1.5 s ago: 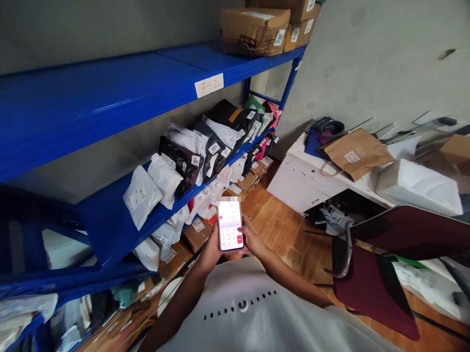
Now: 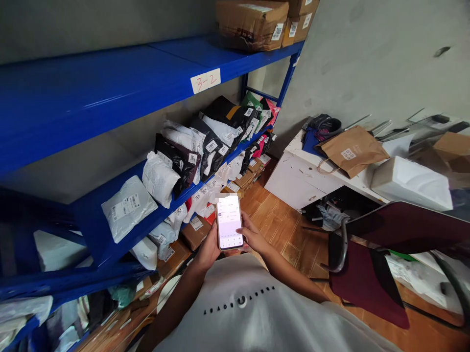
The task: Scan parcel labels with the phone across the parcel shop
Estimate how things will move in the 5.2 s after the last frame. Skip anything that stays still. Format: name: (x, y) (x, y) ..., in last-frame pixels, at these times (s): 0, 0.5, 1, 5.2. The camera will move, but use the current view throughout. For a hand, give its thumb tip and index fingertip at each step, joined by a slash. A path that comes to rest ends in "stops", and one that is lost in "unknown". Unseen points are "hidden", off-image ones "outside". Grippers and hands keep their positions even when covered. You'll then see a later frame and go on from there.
smartphone: (229, 222) (229, 220) (237, 222) (135, 189)
left hand: (216, 221)/(224, 214) (216, 220)/(224, 212) (209, 210)/(208, 206) (143, 205)/(143, 195)
right hand: (236, 231)/(232, 211) (232, 233)/(232, 208) (244, 216)/(238, 212) (137, 195)/(139, 178)

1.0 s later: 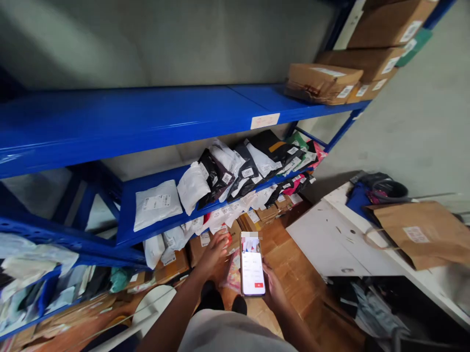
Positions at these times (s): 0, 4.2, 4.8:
smartphone: (252, 266) (175, 191) (185, 194)
left hand: (227, 238)/(227, 232) (173, 205)/(176, 196) (164, 209)/(168, 209)
right hand: (261, 263)/(256, 254) (174, 198)/(181, 183) (187, 199)/(190, 187)

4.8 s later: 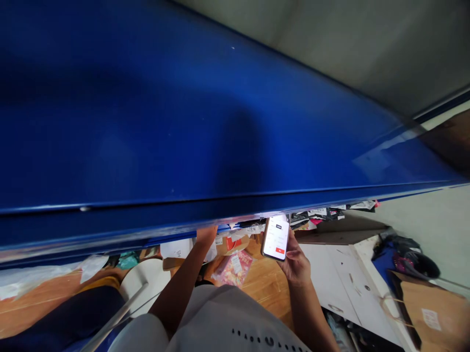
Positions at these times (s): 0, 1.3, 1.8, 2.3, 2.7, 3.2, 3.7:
smartphone: (277, 237) (265, 239) (202, 238) (199, 240) (205, 240) (243, 246) (286, 264)
flat white mailer bag with label: hidden (205, 220) (182, 213) (181, 213) (182, 214) (212, 217) (242, 220)
left hand: (216, 222)/(218, 221) (187, 204)/(182, 205) (178, 220)/(173, 223) stops
right hand: (287, 252)/(285, 229) (276, 264)/(269, 233) (213, 236)/(208, 226) (210, 235)/(205, 225) (212, 261)/(210, 229) (253, 272)/(244, 231) (303, 289)/(292, 252)

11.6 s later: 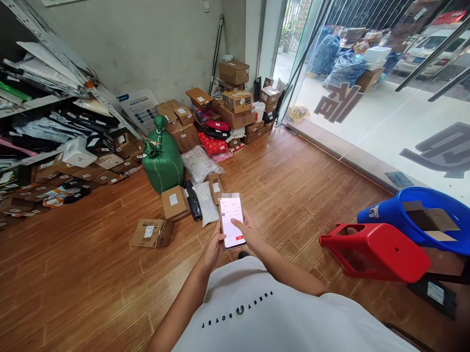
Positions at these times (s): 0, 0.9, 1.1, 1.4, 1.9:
left hand: (226, 234)/(225, 213) (227, 224)/(226, 211) (226, 223)/(225, 211) (225, 228)/(225, 212) (228, 240)/(225, 213)
right hand: (233, 222)/(233, 213) (239, 228)/(235, 210) (236, 238)/(234, 210) (240, 230)/(234, 209) (240, 227)/(234, 209)

